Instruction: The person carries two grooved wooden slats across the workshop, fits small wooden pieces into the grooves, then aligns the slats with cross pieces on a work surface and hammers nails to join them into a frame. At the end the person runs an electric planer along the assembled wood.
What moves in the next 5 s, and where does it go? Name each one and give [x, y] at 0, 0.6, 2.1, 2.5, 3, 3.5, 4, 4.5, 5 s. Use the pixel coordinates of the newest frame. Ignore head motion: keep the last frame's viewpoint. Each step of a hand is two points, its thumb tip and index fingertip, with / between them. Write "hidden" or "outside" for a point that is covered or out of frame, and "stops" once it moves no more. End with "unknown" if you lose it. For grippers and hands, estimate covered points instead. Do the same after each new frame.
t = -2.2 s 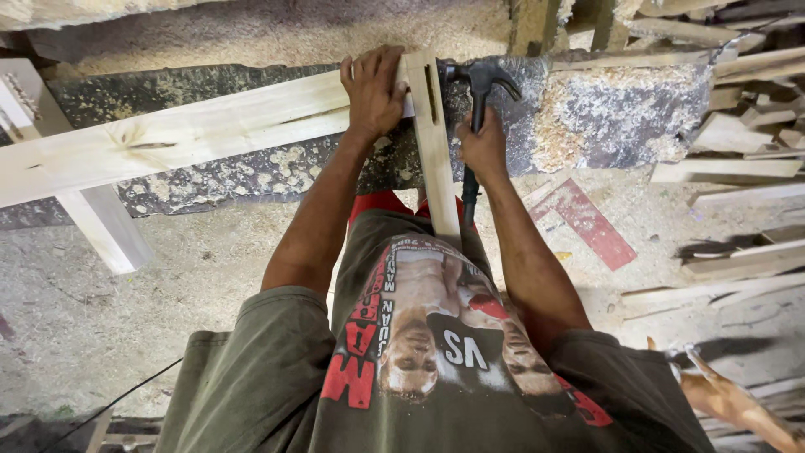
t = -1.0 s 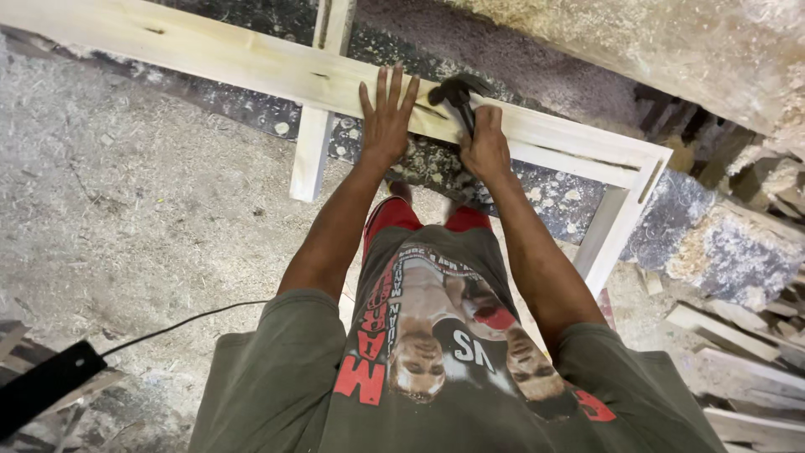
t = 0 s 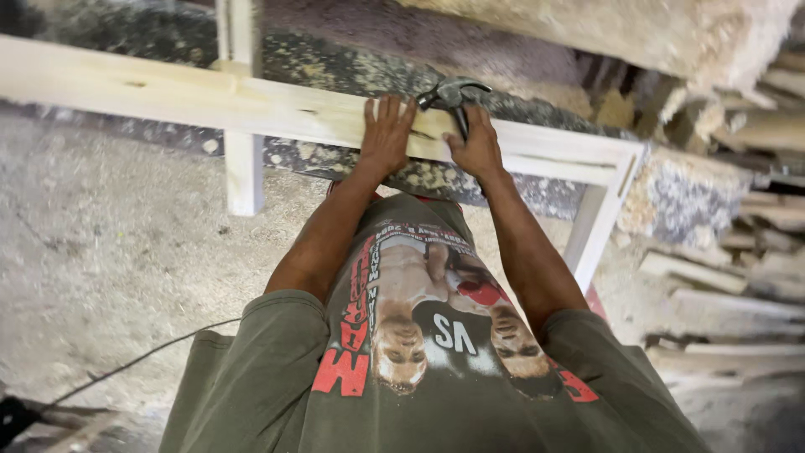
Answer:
black claw hammer: [458, 116] [219, 93] [238, 19] [231, 21] [203, 12] outside outside outside outside
long pale wooden board with attached leg: [245, 106] [336, 110] [233, 44] [216, 44] [162, 33] [109, 17] stops
short slotted wooden post: [241, 82] [248, 102] outside outside outside outside outside outside [13, 77]
left hand: [404, 143]/[408, 91] [294, 142]/[247, 127] [59, 107]/[33, 107] [64, 95]/[1, 73] outside outside [34, 5]/outside [50, 15]/outside [64, 28]/outside
right hand: [442, 130]/[460, 92] [218, 130]/[207, 62] [238, 83]/[243, 4] [232, 77]/[229, 0] [192, 69]/outside outside outside outside outside

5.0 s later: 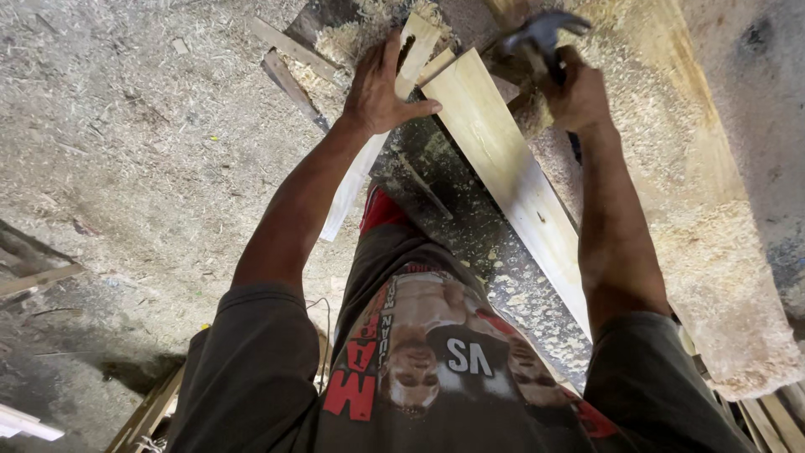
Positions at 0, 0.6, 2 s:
black claw hammer: [556, 69] [582, 65] [517, 81]
right hand: [533, 61]/[543, 47] [537, 56]/[552, 36] [526, 81]/[535, 70]

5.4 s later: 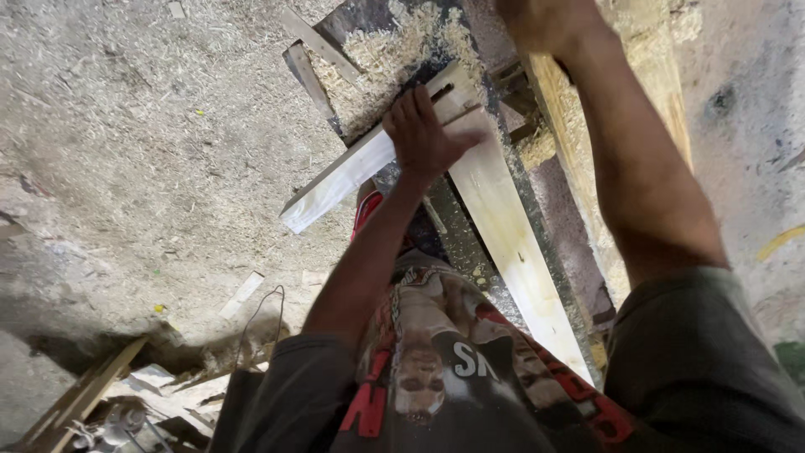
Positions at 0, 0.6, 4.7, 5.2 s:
black claw hammer: hidden [568, 108] [507, 74] [509, 51]
short slotted wooden post: [375, 148] [372, 146] [386, 169] [390, 165]
left hand: [488, 127]/[417, 77] [457, 147]/[406, 78] [488, 170]/[446, 100] [474, 161]/[437, 164]

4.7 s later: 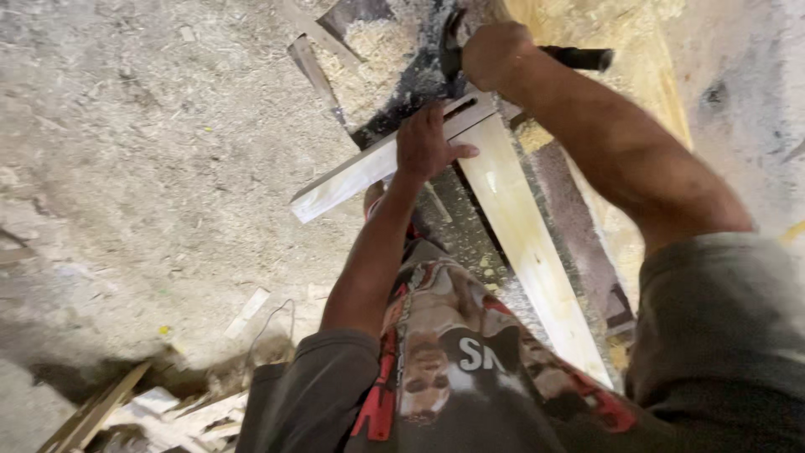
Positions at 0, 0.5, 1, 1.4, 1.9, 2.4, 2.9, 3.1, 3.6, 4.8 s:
black claw hammer: [503, 54] [503, 37] [532, 27] [558, 18] [591, 7] [543, 12] [508, 42] hidden hidden [573, 114]
left hand: [490, 150]/[445, 85] [476, 141]/[440, 151] [453, 99]/[449, 121] [453, 103]/[451, 125] [455, 101]/[453, 119] [455, 104]/[447, 119] [455, 106]/[466, 151] [456, 108]/[470, 149] [455, 113]/[479, 156] [453, 117]/[445, 137]
right hand: [462, 40]/[460, 27] [478, 41]/[470, 24] [460, 29]/[447, 24] unknown

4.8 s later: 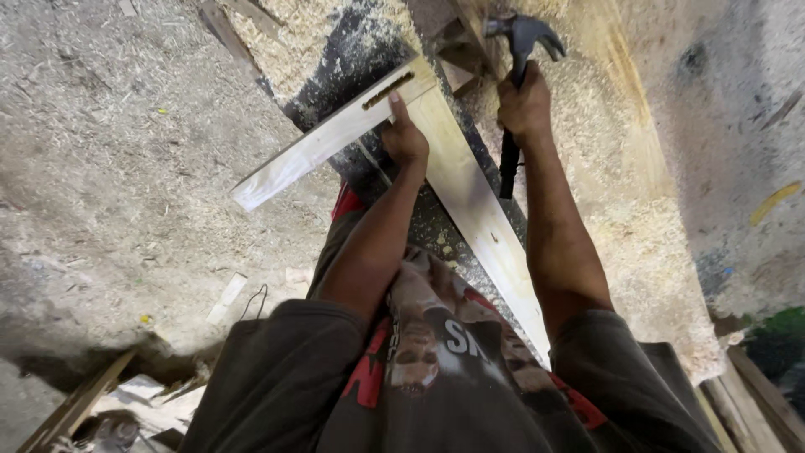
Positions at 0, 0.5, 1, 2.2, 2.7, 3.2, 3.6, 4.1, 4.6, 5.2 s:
black claw hammer: [517, 78] [550, 97] [530, 90] [549, 94] [483, 101] [456, 45] outside [449, 17] [482, 56] [487, 239]
short slotted wooden post: [335, 133] [334, 135] [333, 137] [333, 139] [326, 146] [322, 143] [320, 144] [324, 147] [331, 150] [386, 170]
left hand: [392, 86]/[392, 109] [446, 114]/[385, 57] [445, 116]/[390, 56] [437, 113]/[388, 51] [437, 114]/[395, 55] [442, 113]/[384, 65] [444, 113]/[385, 64] [446, 115]/[389, 67] [442, 119]/[433, 66] [466, 217]/[471, 168]
right hand: [499, 77]/[505, 79] [528, 95]/[533, 93] [514, 87]/[518, 77] [530, 91]/[532, 87] [474, 104]/[479, 86] unknown

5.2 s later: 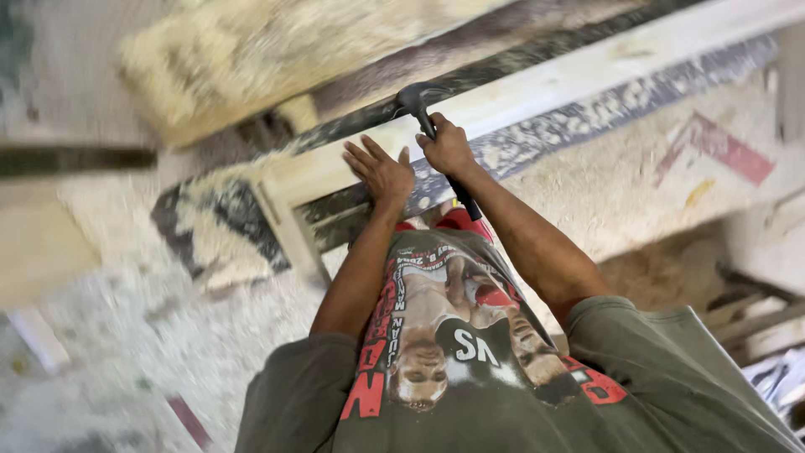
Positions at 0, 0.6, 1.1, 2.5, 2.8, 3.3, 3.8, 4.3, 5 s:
black claw hammer: [430, 131] [649, 221] [688, 292] outside outside outside outside outside outside
left hand: [407, 147]/[360, 135] [634, 214]/[620, 210] [690, 270]/[680, 262] outside outside outside outside outside outside
right hand: [420, 137]/[429, 128] [642, 216]/[644, 219] [693, 278]/[687, 282] outside outside outside outside outside outside

